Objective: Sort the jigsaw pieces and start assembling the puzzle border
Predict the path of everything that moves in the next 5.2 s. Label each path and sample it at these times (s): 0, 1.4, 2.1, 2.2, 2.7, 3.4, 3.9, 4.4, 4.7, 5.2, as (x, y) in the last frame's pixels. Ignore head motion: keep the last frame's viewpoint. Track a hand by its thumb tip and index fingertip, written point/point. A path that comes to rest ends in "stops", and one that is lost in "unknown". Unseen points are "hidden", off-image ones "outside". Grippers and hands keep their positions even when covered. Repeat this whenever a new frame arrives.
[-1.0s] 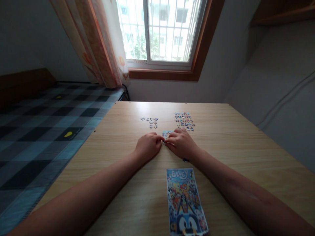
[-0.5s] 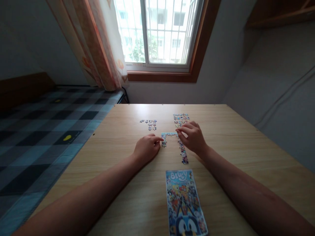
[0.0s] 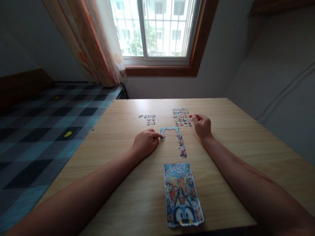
colorful jigsaw edge piece: (153, 121) (153, 121) (153, 121) (153, 121) hidden hidden hidden (153, 137) (152, 138) (153, 140)
left hand: (157, 138)/(162, 138) (126, 121)/(128, 119) (146, 127)/(146, 120) (148, 126)/(148, 119) (154, 124)/(158, 123) (148, 132)/(150, 136) (149, 140)/(154, 141) (153, 142)/(155, 138) (149, 138)/(155, 138) (153, 140)/(155, 140)

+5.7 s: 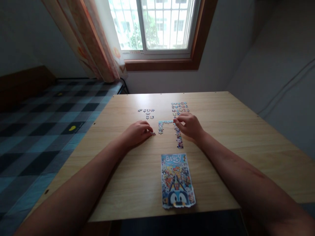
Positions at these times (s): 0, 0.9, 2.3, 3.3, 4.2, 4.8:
left hand: (153, 133)/(153, 134) (158, 134)/(159, 135) (155, 131)/(156, 132) (154, 129)/(154, 131) (138, 120)/(138, 122) (142, 124)/(141, 118)
right hand: (174, 120)/(176, 126) (165, 132)/(161, 133) (176, 118)/(172, 118) (195, 108)/(189, 108) stops

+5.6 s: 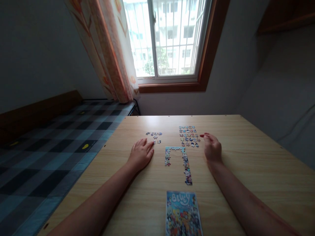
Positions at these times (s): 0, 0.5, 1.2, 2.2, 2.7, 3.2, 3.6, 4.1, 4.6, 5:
colorful jigsaw edge piece: (155, 138) (155, 138) (155, 138) (155, 138) (153, 137) (148, 143) (149, 143) (149, 143) (148, 149) (153, 150)
left hand: (152, 150)/(153, 143) (152, 149)/(152, 142) (152, 149)/(152, 142) (153, 147)/(151, 139) (156, 140)/(155, 137) (149, 143)/(149, 142) (147, 145)/(146, 146) (148, 146)/(149, 142) (150, 150)/(148, 150) (154, 150)/(154, 150)

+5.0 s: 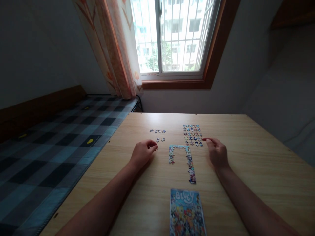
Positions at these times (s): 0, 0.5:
colorful jigsaw edge piece: (157, 147) (173, 160)
left hand: (157, 147)/(157, 148) (174, 155)/(172, 153)
right hand: (207, 140)/(202, 140) (176, 163)/(174, 163)

